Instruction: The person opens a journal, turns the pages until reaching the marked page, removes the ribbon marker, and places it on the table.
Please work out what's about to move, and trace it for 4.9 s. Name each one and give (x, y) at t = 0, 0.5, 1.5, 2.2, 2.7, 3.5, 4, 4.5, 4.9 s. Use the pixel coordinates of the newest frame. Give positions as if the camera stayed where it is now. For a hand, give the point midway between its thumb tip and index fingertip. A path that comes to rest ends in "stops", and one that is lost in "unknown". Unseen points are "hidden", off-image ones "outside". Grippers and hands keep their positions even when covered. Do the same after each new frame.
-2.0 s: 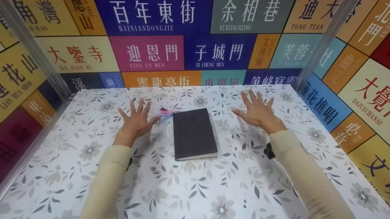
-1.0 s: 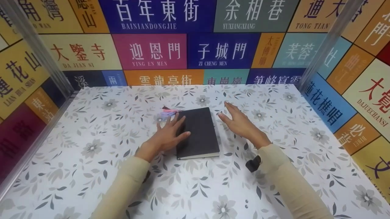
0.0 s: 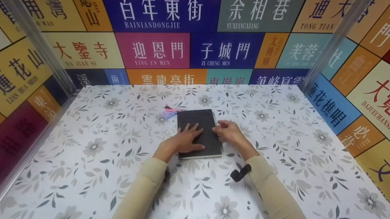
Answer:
black hardcover journal: (199, 134) (199, 135) (199, 132) (197, 131) (195, 133) (182, 132) (178, 133) stops
right hand: (219, 122) (218, 127) (217, 119) (207, 118) (199, 135) (199, 140) stops

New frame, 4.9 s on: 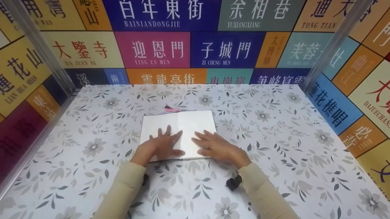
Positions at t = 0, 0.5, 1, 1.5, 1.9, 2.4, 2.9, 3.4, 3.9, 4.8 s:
left hand: (187, 138) (187, 137) (187, 136) (187, 136) (186, 137) (187, 137) (182, 127) (173, 110) (170, 101) (164, 115)
right hand: (199, 141) (200, 147) (204, 147) (210, 144) (217, 127) (221, 119) (217, 120) (212, 114) (194, 122) (184, 132)

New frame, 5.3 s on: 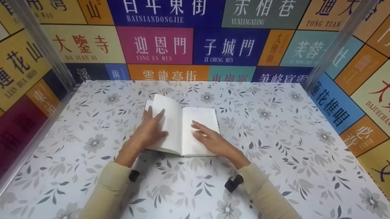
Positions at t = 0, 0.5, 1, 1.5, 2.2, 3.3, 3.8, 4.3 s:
left hand: (169, 119) (179, 135) (187, 134) (188, 133) unknown
right hand: (197, 125) (202, 134) (203, 140) (207, 142) (209, 146) (213, 143) (217, 139) (221, 118)

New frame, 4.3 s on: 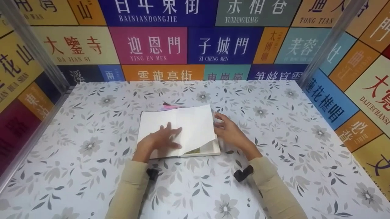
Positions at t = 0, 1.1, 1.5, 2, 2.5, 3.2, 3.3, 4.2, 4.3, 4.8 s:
left hand: (184, 134) (174, 113) (169, 100) (178, 103) (167, 110) (149, 117) (152, 118) (167, 130) (169, 130) (177, 129)
right hand: (217, 117) (209, 116) (194, 120) (187, 127) (189, 128) (193, 135) (193, 135) (194, 140) (194, 140) (196, 128)

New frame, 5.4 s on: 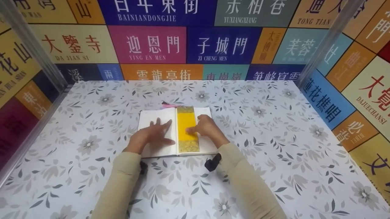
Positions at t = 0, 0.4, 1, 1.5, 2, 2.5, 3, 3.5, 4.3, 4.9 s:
yellow bookmark with blue ribbon: (187, 130) (186, 129) (189, 125) (194, 114) (216, 97) (227, 106) (230, 121) stops
right hand: (197, 122) (196, 124) (197, 119) (205, 107) (229, 92) (240, 103) (242, 117) (242, 121) (225, 118) (201, 125)

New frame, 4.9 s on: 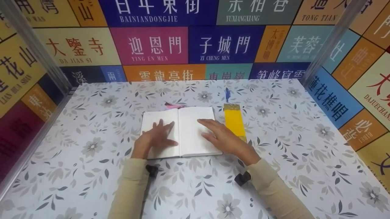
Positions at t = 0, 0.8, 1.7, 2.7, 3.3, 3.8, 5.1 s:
right hand: (204, 125) (205, 146) (212, 136) (218, 122) (217, 120) (206, 116) (183, 130)

